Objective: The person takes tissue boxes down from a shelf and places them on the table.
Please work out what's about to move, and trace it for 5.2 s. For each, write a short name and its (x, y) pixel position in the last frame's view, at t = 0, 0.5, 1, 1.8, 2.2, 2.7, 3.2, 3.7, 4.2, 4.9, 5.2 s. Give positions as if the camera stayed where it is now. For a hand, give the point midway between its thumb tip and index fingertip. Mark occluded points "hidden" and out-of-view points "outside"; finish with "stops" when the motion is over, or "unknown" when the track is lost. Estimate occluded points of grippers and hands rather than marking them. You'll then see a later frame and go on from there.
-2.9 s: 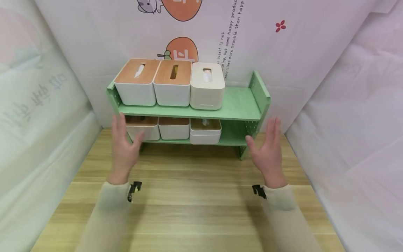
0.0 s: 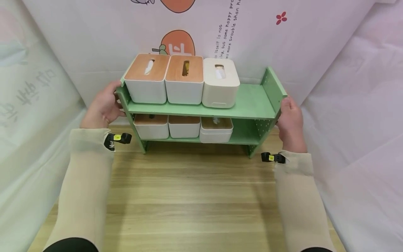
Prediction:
cream tissue box: (220, 81) (220, 81) (220, 81) (225, 80) (226, 80) (232, 81) (241, 82) (252, 83) (254, 83) (256, 88) (256, 91)
right hand: (291, 92) (289, 86) (235, 82) (218, 92) (219, 92) (227, 93) (238, 93) (251, 95) (254, 97) (256, 100) (256, 103)

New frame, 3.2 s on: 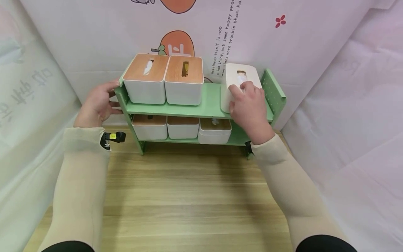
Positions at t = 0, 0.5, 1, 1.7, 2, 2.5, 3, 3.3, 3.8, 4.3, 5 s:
cream tissue box: (241, 83) (251, 85) (253, 85) (255, 90) (255, 92) (256, 94) (256, 98) (258, 98) (258, 99) (260, 102) (261, 102)
right hand: (237, 95) (250, 97) (253, 98) (256, 102) (256, 104) (254, 107) (265, 101) (292, 100) (284, 107) (284, 111) (278, 108)

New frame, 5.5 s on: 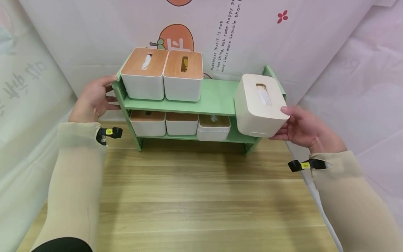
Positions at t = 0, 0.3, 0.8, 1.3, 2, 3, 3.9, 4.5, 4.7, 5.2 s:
cream tissue box: (261, 104) (261, 110) (255, 126) (243, 147) (228, 162) (207, 174) (203, 172) (204, 169) (204, 169) (212, 169)
right hand: (279, 112) (279, 119) (273, 143) (259, 160) (247, 172) (223, 183) (215, 173) (197, 187) (200, 187) (208, 188)

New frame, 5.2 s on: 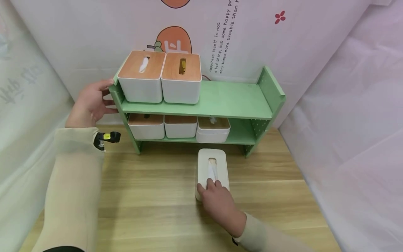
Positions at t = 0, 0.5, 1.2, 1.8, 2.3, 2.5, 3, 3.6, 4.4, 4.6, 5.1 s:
cream tissue box: (212, 172) (215, 172) (229, 171) (244, 170) (256, 171) (260, 171) (266, 171) (279, 170) (288, 167) stops
right hand: (209, 191) (210, 192) (224, 190) (239, 188) (249, 187) (254, 187) (261, 188) (275, 185) (285, 181) (286, 181) (289, 182)

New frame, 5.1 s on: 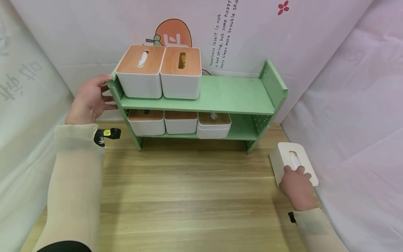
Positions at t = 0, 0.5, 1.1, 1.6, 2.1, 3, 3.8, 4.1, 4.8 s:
green two-tier shelf: (198, 104) (198, 105) (198, 104) (197, 104) (197, 105) (179, 104) (172, 105) (177, 106) (179, 105)
white tissue box with wooden lid: (181, 72) (181, 72) (181, 72) (181, 72) (181, 72) (181, 72) (186, 72) (193, 73) (200, 74)
right hand: (291, 178) (293, 178) (295, 178) (261, 146) (216, 118) (190, 88) (186, 87) (190, 87) (194, 85)

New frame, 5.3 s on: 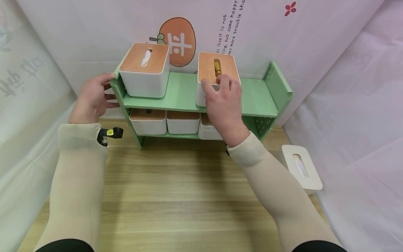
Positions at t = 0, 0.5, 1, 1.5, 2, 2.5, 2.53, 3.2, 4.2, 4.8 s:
green two-tier shelf: (192, 105) (200, 104) stops
white tissue box with wooden lid: (217, 76) (229, 78) (241, 80) (245, 80) (253, 81) (255, 85) (255, 85) (257, 91) (258, 94) (258, 96)
right hand: (212, 87) (226, 89) (236, 91) (236, 90) (248, 92) (252, 97) (252, 97) (290, 91) (283, 96) (281, 95)

